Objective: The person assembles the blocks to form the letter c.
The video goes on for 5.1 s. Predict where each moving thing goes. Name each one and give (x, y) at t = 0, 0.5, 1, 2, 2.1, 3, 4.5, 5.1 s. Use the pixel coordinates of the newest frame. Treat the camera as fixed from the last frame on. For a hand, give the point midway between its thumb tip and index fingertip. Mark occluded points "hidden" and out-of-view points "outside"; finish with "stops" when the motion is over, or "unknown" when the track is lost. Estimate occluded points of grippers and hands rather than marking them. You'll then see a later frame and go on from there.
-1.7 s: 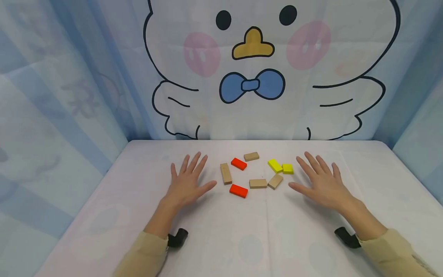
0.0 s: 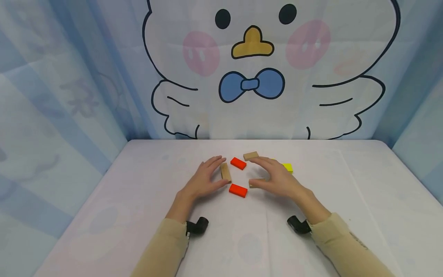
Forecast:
right hand: (251, 171) (243, 181) (238, 191) (240, 192) (240, 193) (244, 195) (239, 196) (242, 187)

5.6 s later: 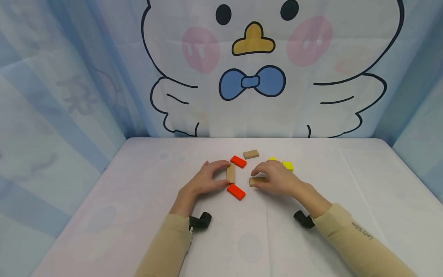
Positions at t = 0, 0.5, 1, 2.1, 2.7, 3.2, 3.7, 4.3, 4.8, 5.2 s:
plain wooden block: (258, 182) (258, 182) (258, 181) (255, 197) (253, 200) stops
right hand: (255, 180) (257, 181) (257, 181) (255, 197) (253, 201) (252, 201) (252, 201) (258, 187) (269, 179) (271, 180)

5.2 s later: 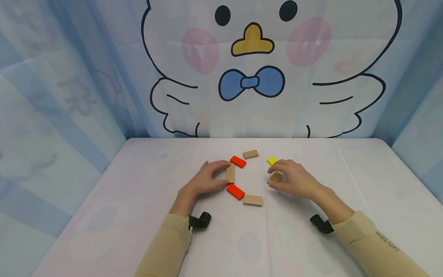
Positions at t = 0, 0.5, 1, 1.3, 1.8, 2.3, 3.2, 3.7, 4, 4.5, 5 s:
plain wooden block: (275, 179) (275, 179) (274, 179) (274, 181) (275, 182) (275, 182) (272, 192) (272, 198) stops
right hand: (270, 180) (272, 181) (272, 181) (272, 183) (273, 183) (273, 183) (270, 194) (269, 201) (269, 199) stops

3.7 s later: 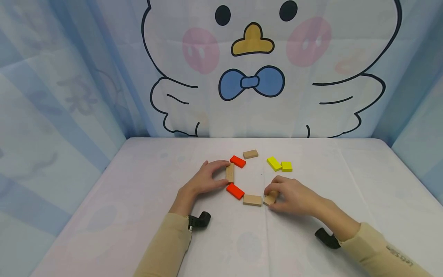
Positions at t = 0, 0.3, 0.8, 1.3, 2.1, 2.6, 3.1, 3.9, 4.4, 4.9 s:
right hand: (268, 201) (269, 199) (271, 200) (272, 200) (271, 201) (272, 201) (272, 199) (280, 174) (285, 167) (286, 166)

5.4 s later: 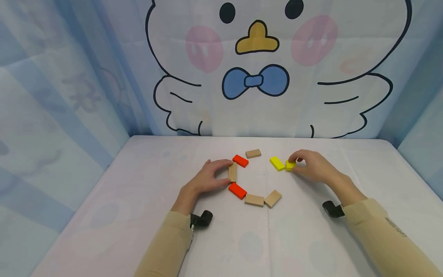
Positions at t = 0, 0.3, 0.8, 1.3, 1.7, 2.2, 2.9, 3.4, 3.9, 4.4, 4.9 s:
yellow block: (291, 165) (288, 169) (283, 177) (279, 183) (279, 184) (278, 184) (278, 185) (278, 185) (278, 185) (278, 185) hidden
right hand: (292, 166) (289, 170) (283, 179) (280, 184) (279, 186) (279, 186) (279, 171) (271, 160) (257, 155) (247, 152) (242, 152)

